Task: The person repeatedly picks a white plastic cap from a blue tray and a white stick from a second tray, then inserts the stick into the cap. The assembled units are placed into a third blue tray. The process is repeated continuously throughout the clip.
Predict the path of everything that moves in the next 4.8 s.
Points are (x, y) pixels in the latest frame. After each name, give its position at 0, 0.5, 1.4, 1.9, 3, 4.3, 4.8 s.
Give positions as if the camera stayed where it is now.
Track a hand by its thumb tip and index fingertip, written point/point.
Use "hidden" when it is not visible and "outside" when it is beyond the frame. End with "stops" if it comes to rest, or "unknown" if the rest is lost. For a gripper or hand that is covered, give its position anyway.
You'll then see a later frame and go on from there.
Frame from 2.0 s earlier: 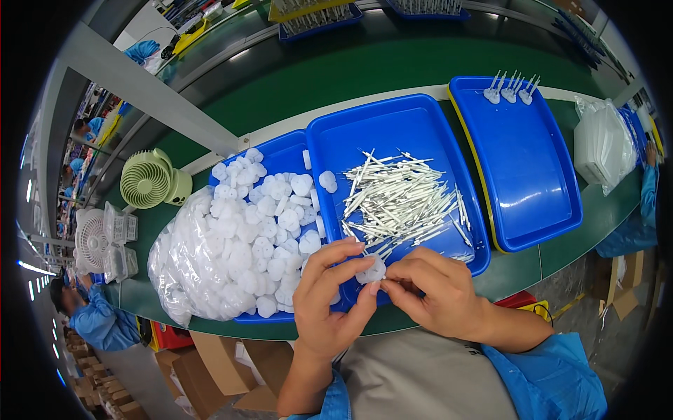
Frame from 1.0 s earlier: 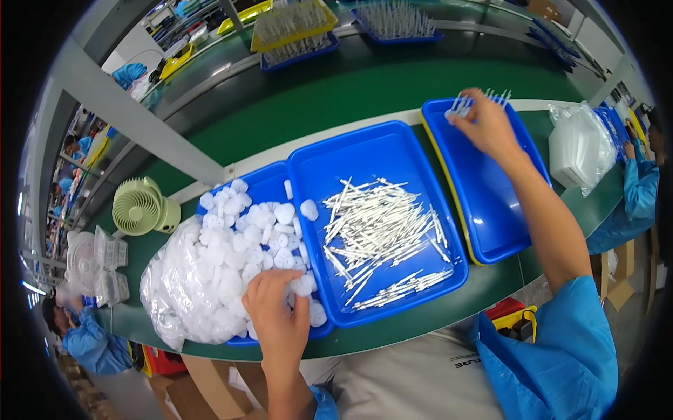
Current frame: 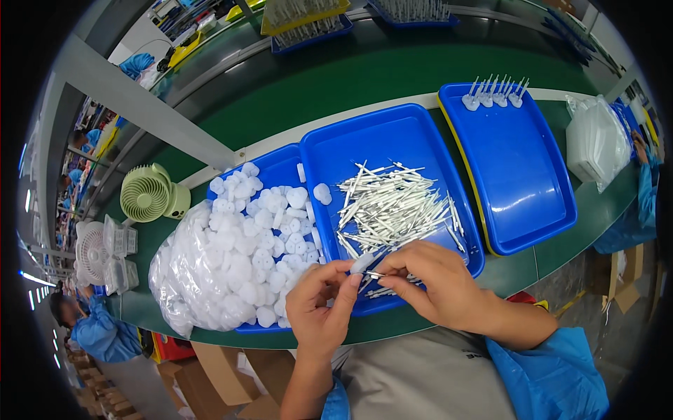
thin white stick: (376, 275) (380, 274) (380, 276) hidden (363, 294) (386, 304) (381, 299)
left hand: (352, 278)/(348, 265) (364, 278)/(356, 266) (368, 281)/(363, 270) (368, 287)/(356, 270) (342, 274)/(338, 259) (366, 282)/(359, 272) (364, 283)/(359, 273)

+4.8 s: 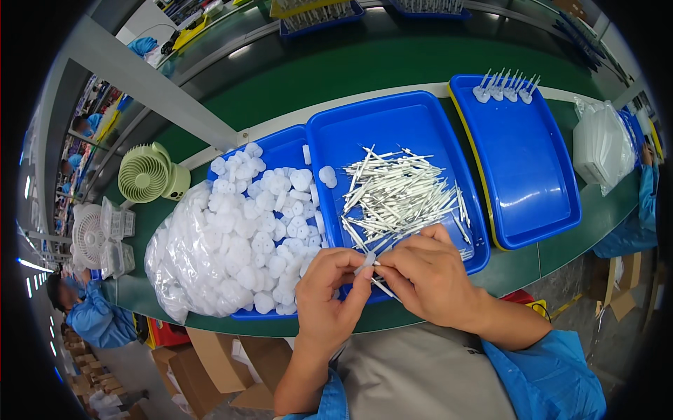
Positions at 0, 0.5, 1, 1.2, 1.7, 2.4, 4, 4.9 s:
white plastic cap: (366, 262) (365, 266) (362, 259) (364, 261) (363, 255) (357, 248) (363, 261) (362, 265)
thin white stick: (384, 289) hidden hidden hidden (376, 286) (364, 280) (383, 298) hidden
thin white stick: (379, 265) (378, 267) (378, 269) (376, 269) (376, 268) (370, 282) hidden hidden
left hand: (366, 271)/(362, 261) (368, 278)/(363, 257) (361, 275)/(357, 252) (361, 273)/(360, 251) (361, 268)/(359, 249) (347, 261)/(343, 234) (365, 269)/(359, 258) (365, 277)/(355, 259)

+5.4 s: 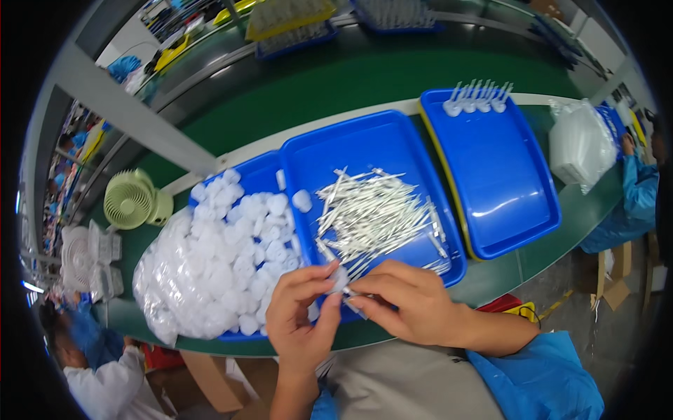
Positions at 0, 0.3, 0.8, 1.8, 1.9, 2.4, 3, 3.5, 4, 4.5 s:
white plastic cap: (338, 279) (358, 282) (448, 113) (439, 108) stops
white plastic cap: hidden hidden (288, 273) (317, 267) (318, 268) (336, 266) (344, 273) (353, 276) (341, 278) (337, 280)
left hand: (337, 295)/(330, 282) (350, 288)/(338, 272) (293, 279)/(283, 261) (313, 281)/(306, 259) (313, 281)/(307, 261) (330, 278)/(331, 262) (339, 284)/(335, 272) (346, 287)/(343, 274) (343, 292)/(333, 274) (337, 294)/(331, 270)
right hand: (360, 300)/(353, 284) (372, 291)/(359, 266) (452, 117)/(452, 107) (370, 288)/(363, 279) (369, 288)/(364, 279) (366, 291)/(359, 276) (361, 293)/(361, 282) (367, 288)/(369, 283) (358, 294)/(357, 282) (356, 298)/(354, 285)

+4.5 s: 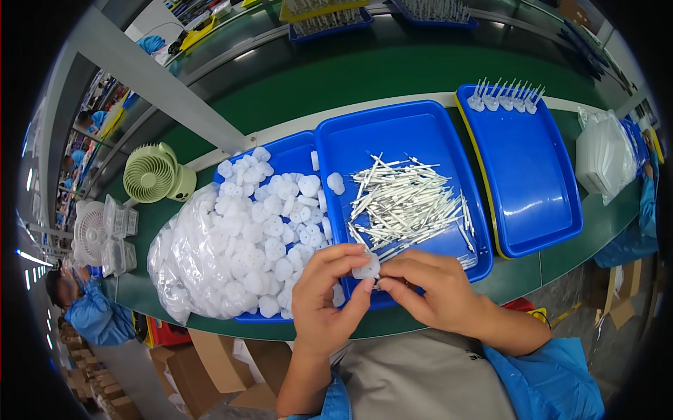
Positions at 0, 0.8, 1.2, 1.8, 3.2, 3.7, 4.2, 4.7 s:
white plastic cap: (366, 267) (357, 251) (363, 254) (361, 259) (366, 269) stops
thin white stick: hidden (362, 280) (374, 284) (370, 289) (382, 302) (383, 297) hidden hidden
thin white stick: hidden (382, 265) (384, 265) (379, 272) (381, 275) (379, 273) (380, 278) (381, 284)
left hand: (364, 281)/(361, 256) (345, 261)/(341, 241) (354, 266)/(353, 246) (353, 273)/(352, 255) (366, 279)/(361, 266) (368, 280)/(362, 265) (371, 290)/(366, 268) (368, 286)/(363, 270)
right hand: (383, 286)/(383, 272) (391, 273)/(396, 261) (391, 275)/(392, 268) (387, 283)/(386, 273) (385, 289)/(393, 285) (382, 281)/(391, 276) (385, 290)/(388, 276) (387, 291)/(388, 278)

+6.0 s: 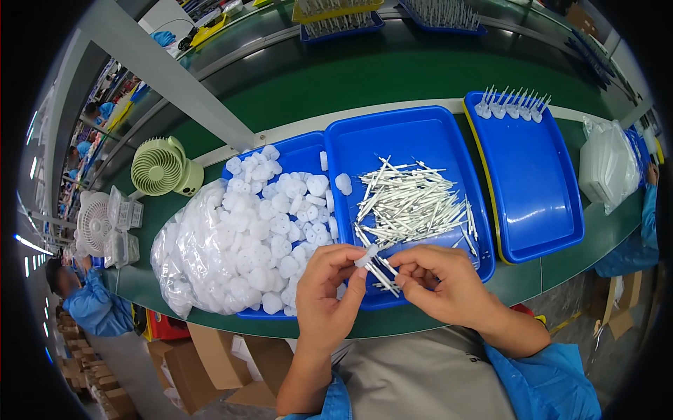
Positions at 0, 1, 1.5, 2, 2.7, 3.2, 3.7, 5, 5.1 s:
white plastic cap: (367, 256) (378, 266) (376, 261) (374, 265) (375, 266) (373, 275) (375, 275) (380, 272) (380, 273)
thin white stick: (382, 280) (392, 298) (387, 298) (389, 298) hidden hidden hidden hidden hidden
left hand: (362, 271)/(359, 251) (376, 274)/(373, 263) (372, 270)/(368, 260) (374, 271)/(369, 261) (371, 278)/(367, 266) (371, 287)/(369, 264) (374, 288)/(370, 273) (375, 294)/(371, 285) (375, 293)/(372, 284)
right hand: (400, 282)/(393, 266) (392, 279)/(397, 272) (390, 276)/(394, 272) (390, 279)/(396, 274) (387, 279)/(390, 272) (389, 287)/(390, 276) (390, 288)/(391, 277) stops

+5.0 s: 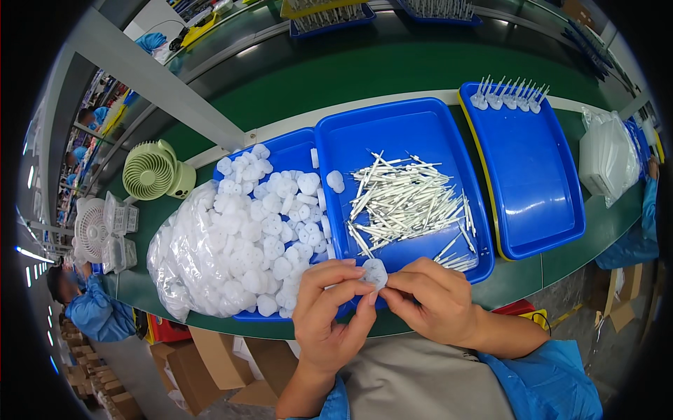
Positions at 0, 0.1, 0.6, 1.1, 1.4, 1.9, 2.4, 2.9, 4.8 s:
white plastic cap: (373, 274) (373, 274) (363, 272) (538, 118) (543, 120) stops
white plastic cap: hidden hidden hidden hidden hidden (311, 251) (334, 261) (358, 252) (366, 261)
thin white stick: hidden hidden hidden hidden hidden hidden hidden (388, 259) (384, 273)
left hand: (369, 295)/(364, 286) (370, 294)/(365, 285) (353, 281)/(351, 267) (322, 272)/(300, 244) (308, 279)/(302, 255) (305, 259)/(301, 244) (330, 260)/(317, 245) (353, 260)/(345, 242) (360, 273)/(356, 259)
right hand: (384, 290)/(387, 280) (384, 290)/(387, 281) (389, 291)/(381, 270) (532, 133)/(539, 117) (545, 132)/(554, 114) (442, 267)/(437, 257) (413, 263)/(419, 255) (405, 270)/(404, 259) (388, 287)/(389, 273)

